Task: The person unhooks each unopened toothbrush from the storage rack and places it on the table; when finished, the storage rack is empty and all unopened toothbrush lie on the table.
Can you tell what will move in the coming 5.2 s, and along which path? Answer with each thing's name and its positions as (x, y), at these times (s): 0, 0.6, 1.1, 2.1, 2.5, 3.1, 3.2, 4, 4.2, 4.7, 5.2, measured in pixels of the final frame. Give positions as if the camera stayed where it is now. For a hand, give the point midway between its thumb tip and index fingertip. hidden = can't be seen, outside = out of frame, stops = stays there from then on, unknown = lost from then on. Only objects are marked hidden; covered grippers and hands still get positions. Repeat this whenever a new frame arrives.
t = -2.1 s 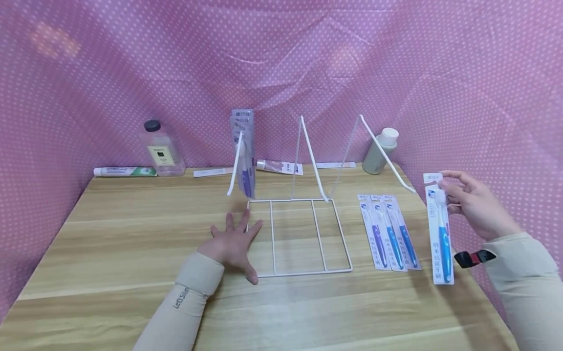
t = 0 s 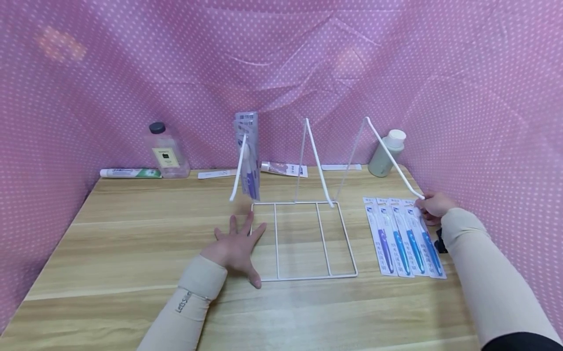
right hand: (412, 204) (363, 199) (325, 246) unknown

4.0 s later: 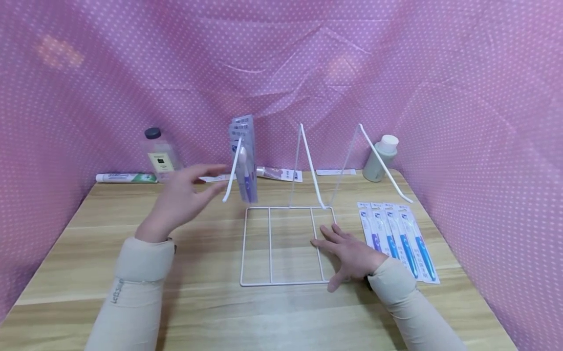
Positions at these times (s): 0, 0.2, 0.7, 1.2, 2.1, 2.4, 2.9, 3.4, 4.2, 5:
packaged purple toothbrush: (244, 167) (244, 167) (244, 167) (243, 167) (247, 173) (243, 181) (236, 202) (229, 223) (224, 239) (178, 231)
left hand: (223, 175) (209, 153) (218, 125) (229, 130) (228, 137) (227, 144) (222, 163) (218, 179) (213, 187) (162, 169)

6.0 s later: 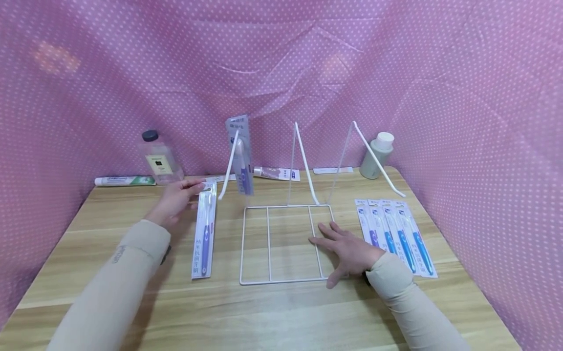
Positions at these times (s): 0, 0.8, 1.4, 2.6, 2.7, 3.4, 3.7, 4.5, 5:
packaged purple toothbrush: (240, 158) (240, 158) (240, 158) (241, 159) (241, 159) (243, 171) (238, 193) (228, 234) (213, 243)
left hand: (203, 185) (200, 202) (201, 202) (225, 127) (226, 129) (226, 138) (222, 152) (213, 190) (193, 195)

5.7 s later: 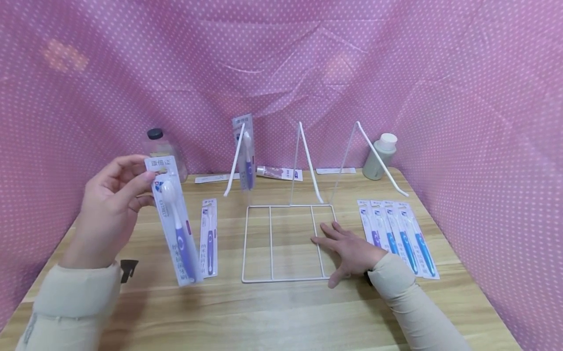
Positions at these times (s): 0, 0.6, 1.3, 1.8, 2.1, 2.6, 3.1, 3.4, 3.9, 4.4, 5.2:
packaged purple toothbrush: (175, 221) (191, 215) (192, 233) (192, 235) (191, 235) (196, 244) stops
packaged purple toothbrush: (245, 153) (245, 153) (245, 153) (245, 153) (245, 153) (245, 153) (245, 153) (248, 152) (247, 161) (242, 190) (226, 238)
left hand: (150, 169) (165, 176) (187, 197) (186, 201) (188, 203) (187, 203) (212, 131) (232, 122) (233, 128) (226, 152) (210, 191)

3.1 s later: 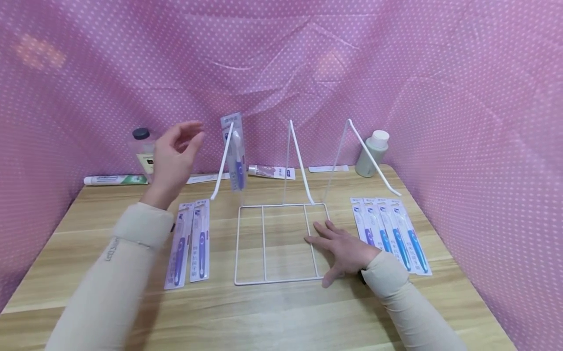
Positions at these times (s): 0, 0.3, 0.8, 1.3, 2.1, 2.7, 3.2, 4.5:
packaged purple toothbrush: (235, 152) (235, 152) (235, 162) (230, 191) (212, 243) (173, 228) (152, 223) hidden
left hand: (199, 130) (220, 121) (221, 127) (213, 152) (196, 194) (153, 162) (148, 174) unknown

